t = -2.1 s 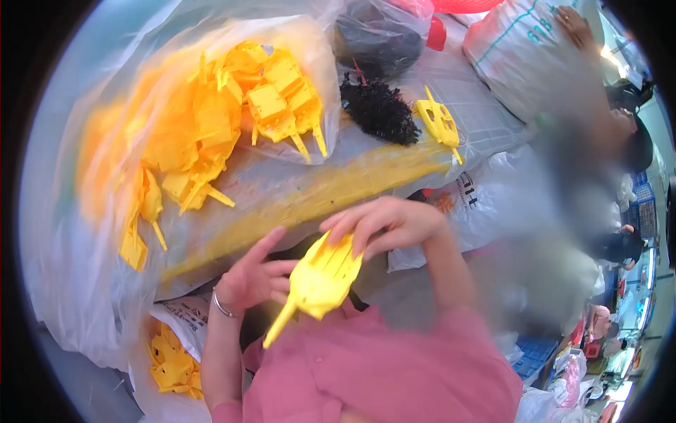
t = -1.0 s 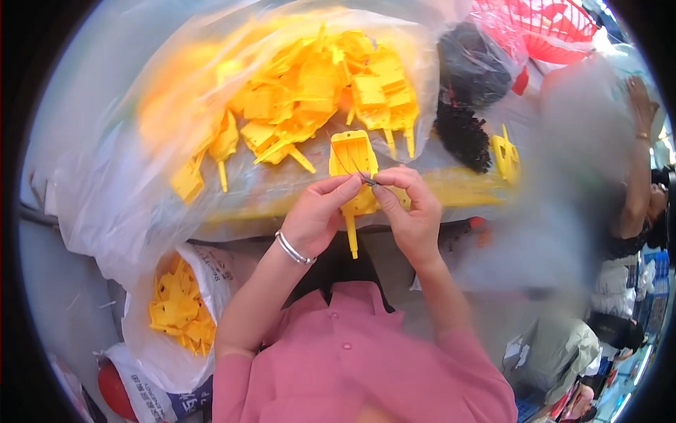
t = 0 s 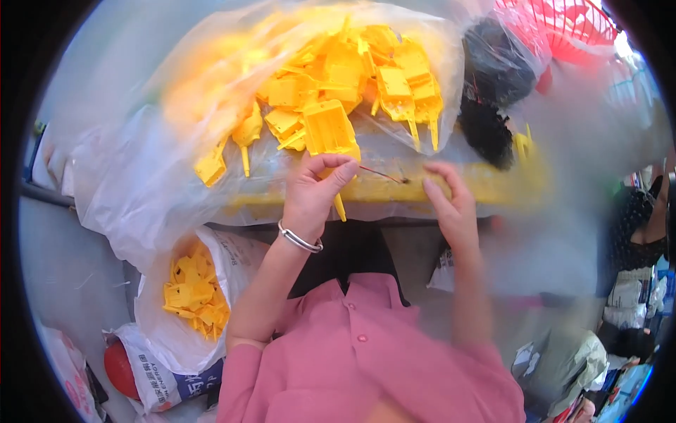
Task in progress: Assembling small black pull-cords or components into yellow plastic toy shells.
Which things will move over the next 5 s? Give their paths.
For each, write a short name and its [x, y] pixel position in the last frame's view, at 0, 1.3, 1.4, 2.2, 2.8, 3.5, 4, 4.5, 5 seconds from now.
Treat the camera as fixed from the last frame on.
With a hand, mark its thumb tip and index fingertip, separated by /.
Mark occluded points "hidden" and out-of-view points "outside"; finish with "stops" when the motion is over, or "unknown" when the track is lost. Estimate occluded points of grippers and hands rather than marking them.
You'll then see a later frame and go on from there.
yellow plastic toy shell: [331, 140] [349, 156] [345, 154] [340, 155] [337, 163] [338, 163] stops
thin black and red wired component: [380, 173] [370, 184] [370, 183] [370, 188] [368, 174] [358, 164] stops
left hand: [351, 168]/[347, 159] [362, 183]/[363, 174] [360, 181]/[361, 173] [358, 186]/[357, 181] [341, 185]/[320, 148] [352, 192]/[330, 157] [352, 196]/[333, 162] stops
right hand: [430, 183]/[429, 170] [386, 198]/[388, 191] [390, 199]/[392, 193] [375, 197]/[378, 187] [377, 182]/[381, 180] [364, 173]/[371, 173] [365, 172]/[372, 172] [366, 172]/[373, 173] [362, 170]/[368, 168]

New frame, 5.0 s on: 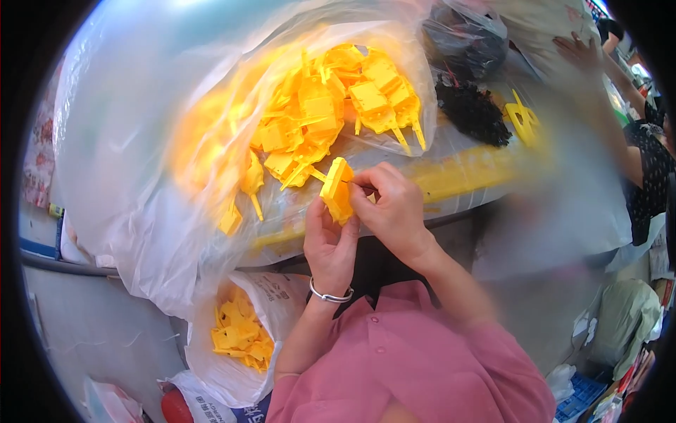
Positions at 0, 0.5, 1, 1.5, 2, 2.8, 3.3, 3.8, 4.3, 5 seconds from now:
yellow plastic toy shell: [338, 190] [354, 192] [372, 190] [356, 202] [340, 221] [368, 238] [363, 246] [345, 209] [333, 234] [353, 247]
thin black and red wired component: [352, 183] [344, 177] [356, 178] [352, 180] [344, 199] [356, 215] hidden hidden hidden hidden
left hand: [356, 220]/[329, 191] [359, 219]/[338, 186] [353, 186]/[350, 173] [335, 179]/[339, 177] [330, 181]/[339, 181] [360, 234]/[356, 224] [346, 231]/[350, 220] [328, 218]/[328, 215] [316, 216]/[325, 203] [339, 226]/[342, 219]
right hand: [355, 190]/[360, 186] [362, 189]/[360, 180] [376, 187]/[368, 173] [375, 200]/[371, 179] [353, 209]/[354, 202] [368, 198]/[369, 187] [367, 228]/[337, 220] [352, 227]/[361, 218] [345, 215]/[351, 209] [351, 226]/[348, 216]

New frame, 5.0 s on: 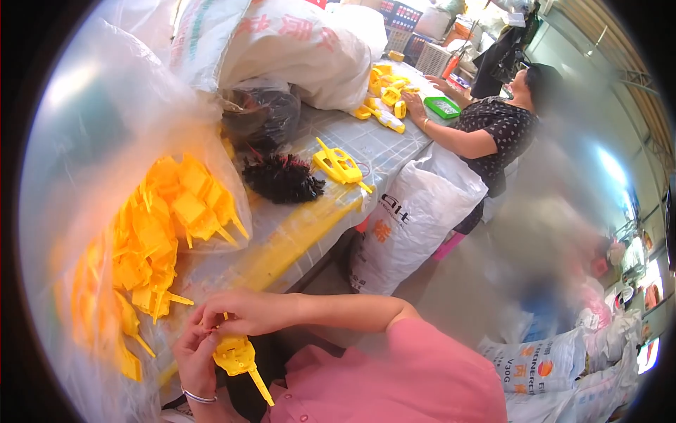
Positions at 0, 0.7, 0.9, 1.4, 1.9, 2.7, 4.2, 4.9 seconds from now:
yellow plastic toy shell: [232, 349] [241, 351] [240, 345] [245, 338] [244, 337] [236, 332] [236, 342] [241, 353]
thin black and red wired component: hidden [226, 331] [226, 328] [226, 321] [227, 314] [231, 315] [223, 321] [224, 331]
left hand: [214, 336]/[212, 329] [229, 339]/[226, 332] [228, 332]/[225, 326] [229, 322]/[229, 315] [236, 320]/[237, 315] [230, 321]/[229, 316] [223, 329]/[223, 325] [223, 337]/[227, 331]
right hand: [220, 333]/[213, 326] [235, 335]/[225, 327] [234, 332]/[226, 324] [227, 317]/[224, 313] [229, 314]/[215, 302] [235, 309]/[230, 305] [232, 323]/[230, 319] [227, 327]/[221, 322]

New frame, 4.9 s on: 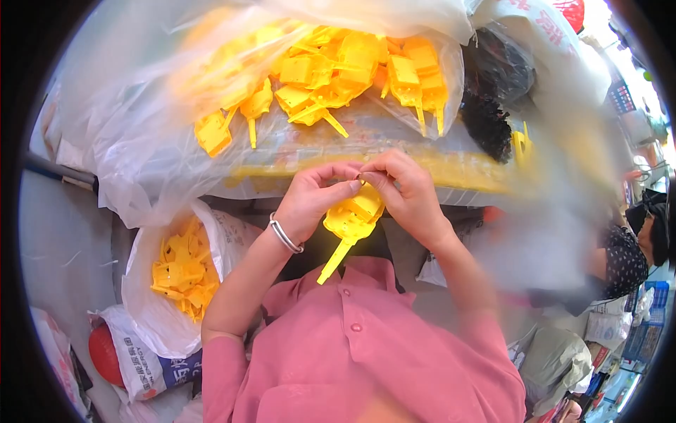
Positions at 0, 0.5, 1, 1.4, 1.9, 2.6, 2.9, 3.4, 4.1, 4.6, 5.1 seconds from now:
yellow plastic toy shell: [301, 104] [301, 104] [302, 105] [314, 102] [326, 155] [329, 162] [374, 165] [329, 137] [340, 148] stops
thin black and red wired component: hidden hidden hidden hidden hidden hidden [374, 169] [377, 177] [360, 178] [372, 163] [362, 152]
left hand: [355, 183]/[362, 183] [349, 192]/[357, 190] [160, 260]/[155, 252] [299, 148]/[305, 133] [323, 167]/[317, 133] [325, 177]/[336, 164] [371, 179]/[380, 176] [343, 165]/[343, 160] [354, 178]/[354, 175] [338, 167]/[324, 131] [342, 173]/[323, 135]
right hand: [368, 179]/[367, 170] [365, 157]/[367, 156] [325, 137]/[324, 122] [359, 143]/[350, 136] [489, 152]/[502, 140] [455, 158]/[458, 150] [389, 200]/[390, 192] [411, 199]/[413, 190] [369, 183]/[373, 179] [382, 174]/[385, 170] [369, 161]/[375, 159]

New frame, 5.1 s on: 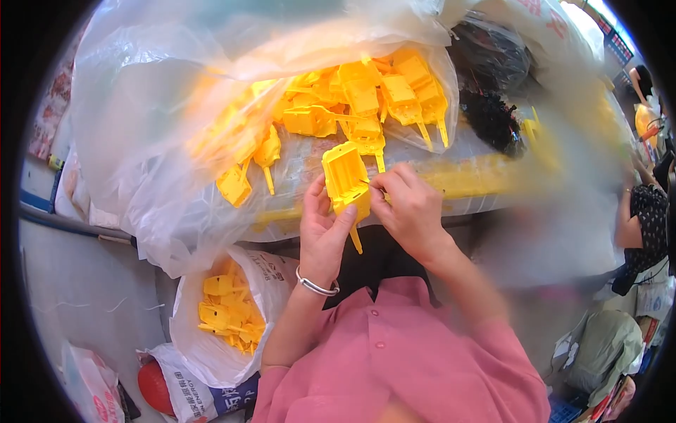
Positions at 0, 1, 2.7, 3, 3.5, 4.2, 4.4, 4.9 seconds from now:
yellow plastic toy shell: [348, 181] [354, 180] [383, 195] [372, 198] [349, 222] [370, 260] [369, 249] [357, 234]
left hand: [353, 207]/[331, 173] [361, 209]/[338, 173] [359, 190]/[360, 183] [350, 185]/[351, 184] [340, 187]/[346, 179] [345, 246]/[347, 238] [343, 239]/[345, 231] [344, 230]/[346, 217]
right hand: [377, 190]/[382, 188] [378, 189]/[382, 185] [383, 195]/[378, 177] [394, 191]/[393, 167] [360, 209]/[361, 204] [356, 242]/[358, 237] [352, 235]/[358, 229] [343, 229]/[348, 225]

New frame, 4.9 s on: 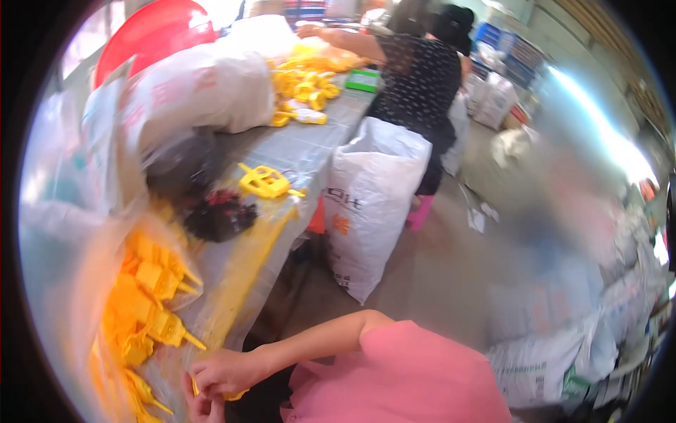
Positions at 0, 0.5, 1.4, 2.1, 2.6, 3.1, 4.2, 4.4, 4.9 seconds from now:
yellow plastic toy shell: [224, 391] [222, 399] [235, 396] [231, 386] [224, 379] [222, 383] [211, 364] [201, 367] [182, 366]
left hand: [216, 396]/[209, 387] [202, 403]/[200, 395] [215, 401]/[211, 394] [219, 386]/[217, 384] [207, 378]/[206, 374] [207, 382]/[202, 377] [198, 371]/[200, 366] [194, 376]/[196, 372] [195, 376]/[192, 374]
right hand: [213, 397]/[211, 393] [207, 396]/[206, 391] [219, 401]/[214, 399] [218, 385]/[202, 376] [209, 370]/[207, 367] [213, 379]/[212, 377] [206, 367]/[203, 365] [206, 373]/[205, 369] [198, 371]/[198, 366]

